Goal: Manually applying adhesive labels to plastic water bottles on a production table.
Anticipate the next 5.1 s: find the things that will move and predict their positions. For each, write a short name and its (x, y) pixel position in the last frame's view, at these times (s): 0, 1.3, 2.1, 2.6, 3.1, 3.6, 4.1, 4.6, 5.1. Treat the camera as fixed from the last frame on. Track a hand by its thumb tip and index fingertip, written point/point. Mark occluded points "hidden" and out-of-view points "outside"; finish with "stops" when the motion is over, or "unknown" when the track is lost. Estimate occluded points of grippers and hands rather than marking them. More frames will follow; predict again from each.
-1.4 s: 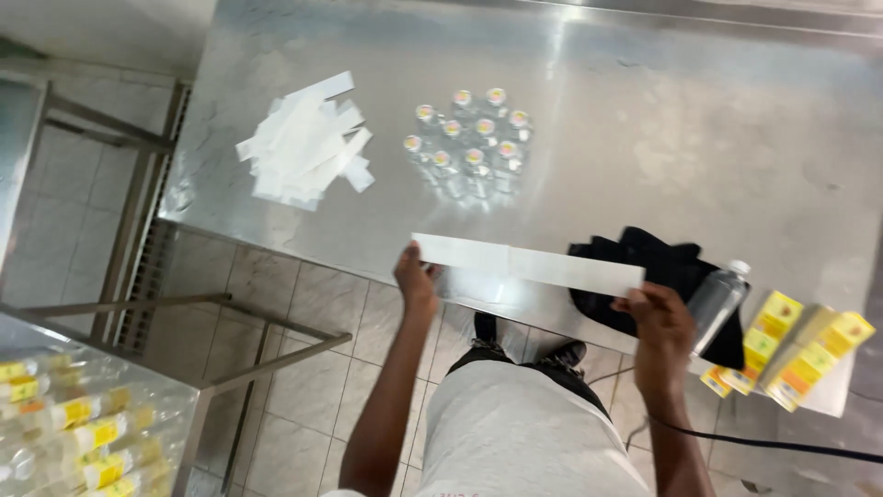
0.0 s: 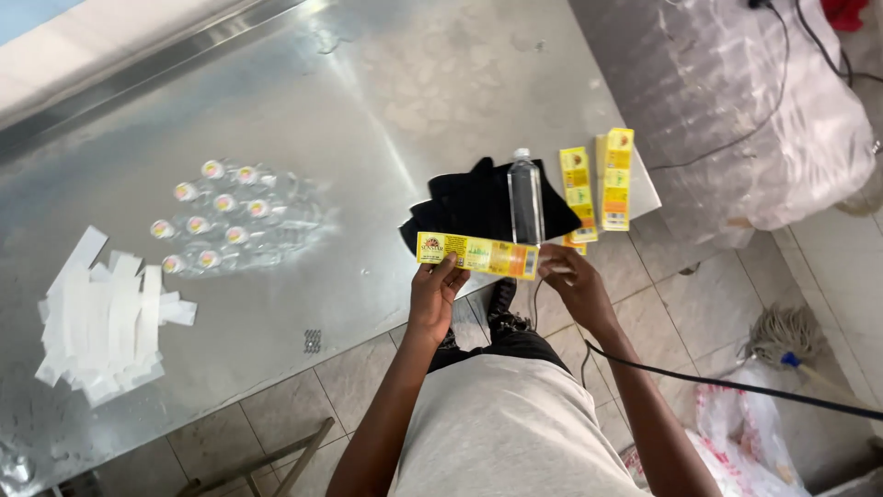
clear plastic water bottle: (524, 200) (524, 200) (495, 223) (469, 271) (383, 361) (294, 486) outside outside hidden
yellow adhesive label: (477, 255) (523, 234) (554, 236) (526, 281) (402, 408) outside outside outside hidden
left hand: (454, 255)/(451, 249) (504, 235)/(493, 236) (494, 231)/(450, 208) (485, 249)/(449, 250) (415, 400)/(341, 361) outside outside outside outside
right hand: (537, 274)/(536, 249) (539, 231)/(541, 239) (552, 276)/(564, 219) (502, 303)/(505, 245) (400, 391)/(387, 341) outside/(273, 494) outside outside outside

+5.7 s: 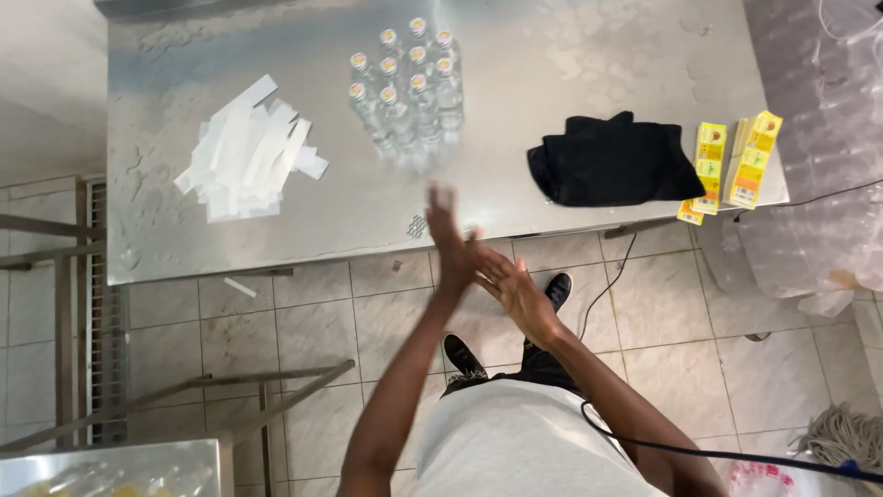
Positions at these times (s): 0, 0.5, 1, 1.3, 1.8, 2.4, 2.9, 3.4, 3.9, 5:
clear plastic water bottle: (370, 115) (345, 132) (475, 154) (600, 151) (637, 157) (655, 152) (632, 141) (634, 149) (634, 151) (660, 125)
yellow adhesive label: hidden hidden (717, 153) (719, 164) (777, 181) (768, 196) (744, 206) (753, 189) (736, 176) (607, 141)
left hand: (469, 230)/(441, 191) (364, 127)/(322, 107) (465, 168)/(424, 148) (587, 158)/(558, 139) (651, 145)/(610, 136) (669, 126)/(622, 128) (640, 109)/(604, 103) (647, 130)/(613, 106) (647, 127)/(614, 118) (599, 131)/(602, 129)
right hand: (521, 262)/(481, 247) (711, 250)/(699, 246) (714, 215)/(714, 182) (723, 213)/(709, 206) (799, 199)/(802, 196) (799, 198)/(799, 198) (768, 209)/(768, 209) (770, 190)/(771, 188) (760, 170)/(760, 162) (608, 131)/(612, 118)

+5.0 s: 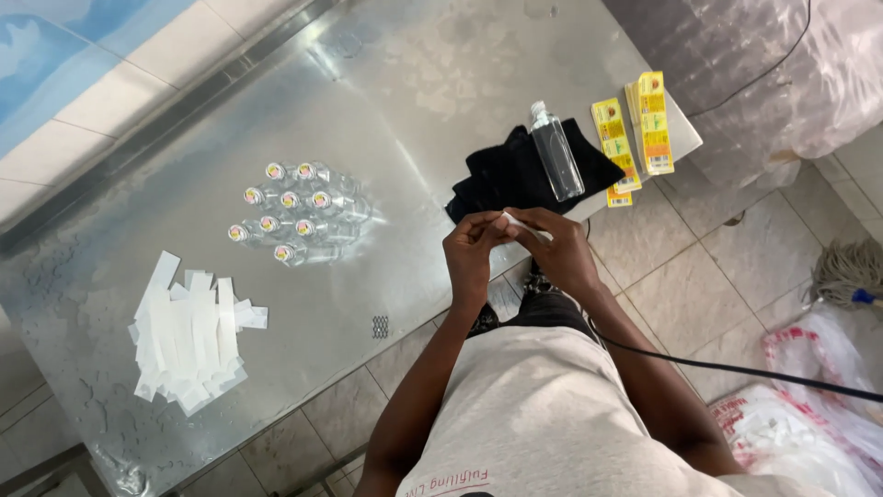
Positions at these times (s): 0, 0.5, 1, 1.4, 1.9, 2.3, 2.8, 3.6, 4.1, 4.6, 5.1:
yellow adhesive label: (513, 222) (486, 201) (549, 179) (561, 180) (563, 196) (560, 199) (550, 193) (528, 188) (522, 179) (542, 162) (509, 187)
white label backing strip: hidden (542, 209) (579, 192) (581, 192) (582, 193) (584, 193) (582, 188) (594, 183) (564, 192) (509, 216) (495, 179)
left hand: (501, 220)/(503, 213) (458, 209)/(453, 202) (532, 185)/(522, 167) (558, 185)/(563, 162) (557, 193)/(572, 172) (554, 201)/(558, 175) (545, 196)/(543, 176) (510, 189)/(496, 168) (514, 165)/(504, 157) (468, 186)/(465, 178) (535, 216)/(510, 168)
right hand: (508, 227)/(507, 208) (570, 218)/(563, 217) (621, 162)/(597, 149) (584, 169)/(570, 152) (587, 167)/(574, 181) (589, 167)/(583, 173) (594, 176)/(590, 164) (629, 162)/(620, 162) (632, 166)/(630, 153) (585, 136)/(579, 136) (522, 197)/(527, 191)

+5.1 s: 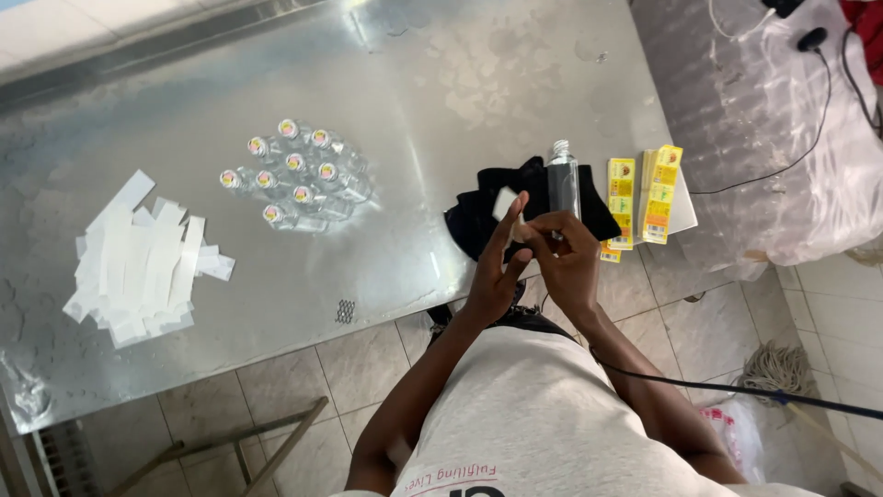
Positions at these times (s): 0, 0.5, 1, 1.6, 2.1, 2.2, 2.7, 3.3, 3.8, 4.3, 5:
clear plastic water bottle: (563, 185) (563, 185) (563, 185) (563, 185) (563, 185) (563, 185) (563, 185) (563, 185) (563, 185) (578, 171) (545, 209)
yellow adhesive label: (515, 214) (444, 259) (443, 242) (432, 230) (501, 236) (520, 233) (569, 226) (560, 223) (554, 225) (598, 201) (602, 225)
white label backing strip: (505, 203) (426, 258) (237, 276) hidden hidden hidden hidden hidden hidden hidden hidden
left hand: (533, 250)/(522, 197) (408, 243)/(436, 232) (198, 306)/(201, 292) (361, 267)/(383, 258) (488, 237)/(482, 230) (507, 234)/(495, 228) (549, 226)/(536, 229) (545, 224)/(530, 227) (541, 225)/(527, 226) (532, 212)/(517, 205) (576, 184)/(523, 177)
right hand: (525, 227)/(531, 223) (438, 255)/(438, 247) (484, 232)/(481, 227) (466, 269)/(457, 270) (565, 284)/(573, 245) (574, 281)/(573, 256) (589, 221)/(588, 229) (579, 218)/(578, 224) (573, 220)/(574, 231) (596, 219)/(608, 200) (580, 242)/(587, 190)

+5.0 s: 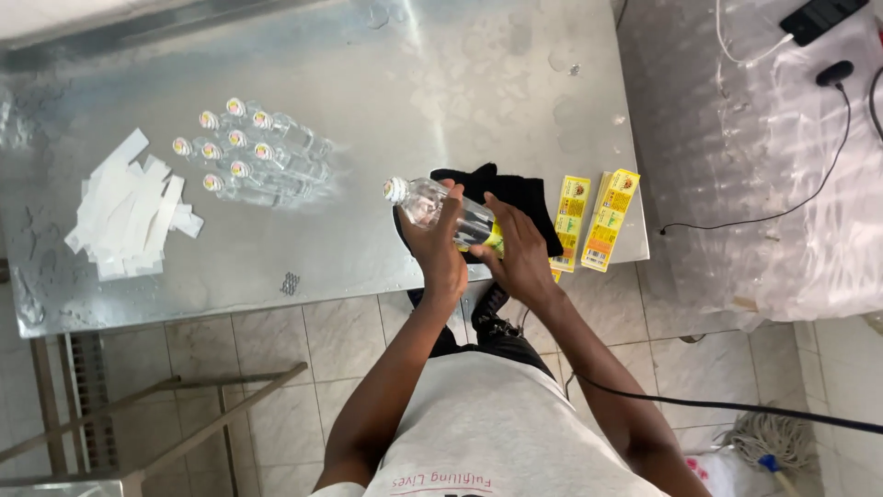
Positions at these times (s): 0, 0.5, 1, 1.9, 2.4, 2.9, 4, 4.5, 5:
clear plastic water bottle: (444, 214) (442, 217) (338, 298) outside hidden hidden hidden hidden hidden
clear plastic water bottle: (241, 191) (241, 191) (241, 191) (241, 191) (241, 191) (241, 191) (266, 224) (460, 212) (495, 212)
yellow adhesive label: (490, 239) (444, 288) (279, 330) outside hidden hidden hidden hidden hidden
left hand: (459, 194)/(419, 180) (466, 239)/(424, 192) (307, 347)/(260, 324) outside outside (256, 383)/(273, 355) (262, 223)/(222, 210) (462, 183)/(440, 178) (505, 181)/(483, 176)
right hand: (466, 252)/(484, 202) (433, 277)/(455, 216) (297, 335)/(320, 288) (256, 418)/(246, 387) (306, 381)/(293, 355) (213, 456)/(215, 400) (577, 290)/(567, 282) (588, 264)/(588, 253) (581, 268)/(573, 250)

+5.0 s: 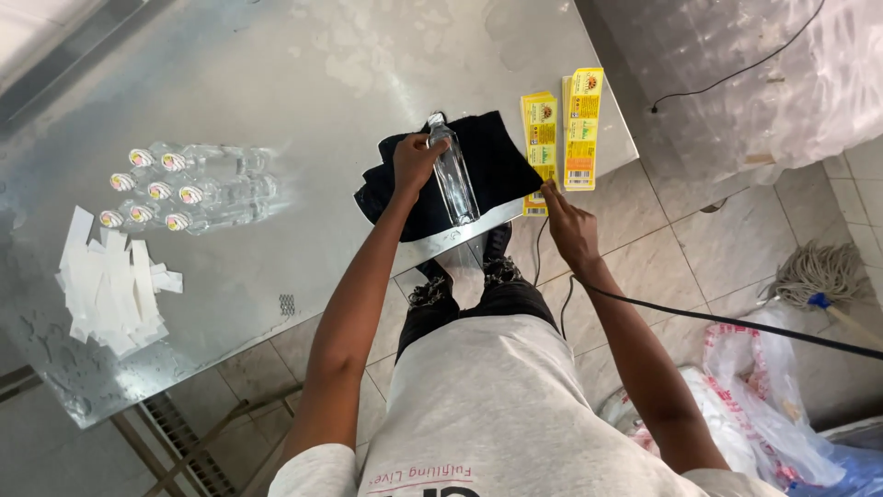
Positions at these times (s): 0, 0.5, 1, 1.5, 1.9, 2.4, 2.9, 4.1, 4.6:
clear plastic water bottle: (453, 171) (462, 164) (494, 153) (509, 148) (509, 135) stops
yellow adhesive label: (541, 141) (552, 177) (567, 180) (568, 203) (489, 230) (429, 204) (387, 172) (470, 193) (458, 180)
white label backing strip: hidden hidden hidden hidden hidden hidden (433, 210) (463, 206) (269, 267)
left hand: (449, 136)/(427, 136) (465, 139)/(437, 128) (490, 126)/(466, 116) (500, 137)/(487, 122) (471, 197)/(474, 182) (419, 205)/(421, 194) (359, 167)/(353, 147) (452, 184)/(472, 169) (233, 303)/(242, 291)
right hand: (556, 202)/(543, 187) (580, 218)/(564, 209) (599, 208)/(596, 203) (588, 209)/(587, 203) (486, 198)/(501, 169) (428, 214)/(432, 195) (487, 240)/(491, 225) (476, 196)/(474, 188) (503, 162)/(505, 163)

